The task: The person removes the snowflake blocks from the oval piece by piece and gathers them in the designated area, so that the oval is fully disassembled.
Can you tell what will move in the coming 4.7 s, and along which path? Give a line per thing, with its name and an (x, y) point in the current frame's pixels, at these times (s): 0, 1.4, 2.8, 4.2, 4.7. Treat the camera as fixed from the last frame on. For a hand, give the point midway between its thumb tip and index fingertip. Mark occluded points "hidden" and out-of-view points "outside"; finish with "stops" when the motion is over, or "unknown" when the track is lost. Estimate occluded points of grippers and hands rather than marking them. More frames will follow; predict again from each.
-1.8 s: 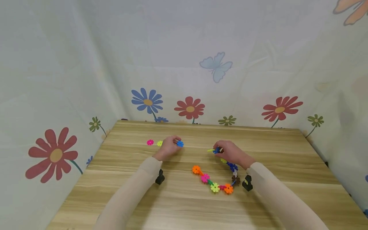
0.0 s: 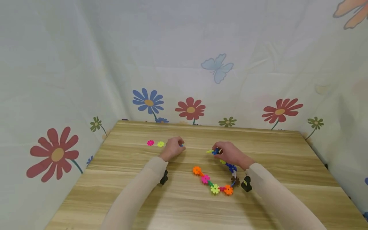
yellow snowflake block: (210, 151) (208, 151) (206, 151) (189, 145) (173, 146)
left hand: (181, 145) (203, 152) (204, 152) (187, 145) (171, 145)

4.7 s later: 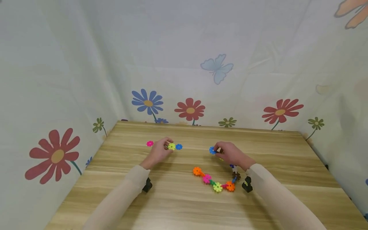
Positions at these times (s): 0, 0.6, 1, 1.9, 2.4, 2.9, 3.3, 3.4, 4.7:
yellow snowflake block: (172, 147) (155, 149) (149, 152) stops
left hand: (170, 146) (153, 149) (148, 152) (150, 148) (171, 148) (190, 150) (198, 151) (200, 150) (201, 150)

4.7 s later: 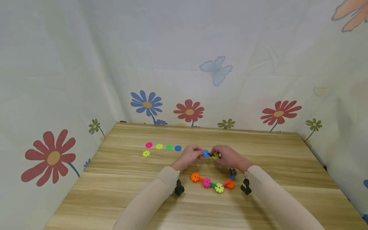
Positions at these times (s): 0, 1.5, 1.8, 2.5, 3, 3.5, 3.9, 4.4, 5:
blue snowflake block: (206, 153) (204, 156) (202, 154) (188, 150) (172, 150) (164, 149) (159, 149) (159, 155) (159, 157)
left hand: (200, 151) (200, 154) (199, 152) (185, 147) (170, 149) (162, 148) (157, 149) (157, 155) (157, 156)

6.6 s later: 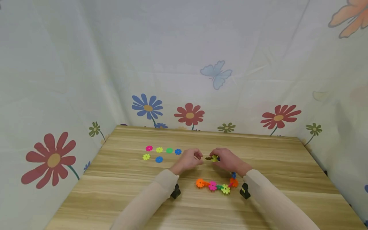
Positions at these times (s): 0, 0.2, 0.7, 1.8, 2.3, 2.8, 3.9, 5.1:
brown snowflake block: (209, 158) (208, 158) (207, 158) (206, 158) (206, 157) (205, 157) (177, 154) (172, 159)
left hand: (199, 159) (202, 159) (203, 159) (204, 159) (205, 158) (204, 158) (177, 155) (169, 159)

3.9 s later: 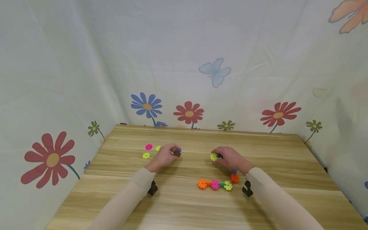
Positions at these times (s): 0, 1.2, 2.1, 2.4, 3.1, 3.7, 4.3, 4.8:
brown snowflake block: (177, 153) (171, 158) stops
yellow snowflake block: (214, 157) (213, 158) (211, 158) (211, 157) (210, 158) (208, 157) stops
left hand: (176, 153) (169, 158) (182, 156) (194, 157) (205, 157) stops

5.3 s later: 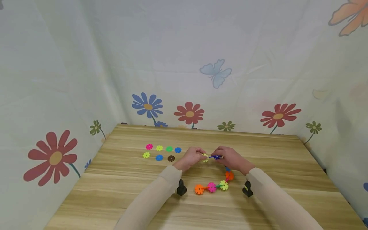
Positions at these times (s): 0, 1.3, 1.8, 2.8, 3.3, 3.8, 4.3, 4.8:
yellow snowflake block: (205, 158) (183, 152) (180, 159) stops
left hand: (203, 155) (180, 151) (177, 158) (177, 158) (182, 156) (193, 158) (201, 158) (204, 157)

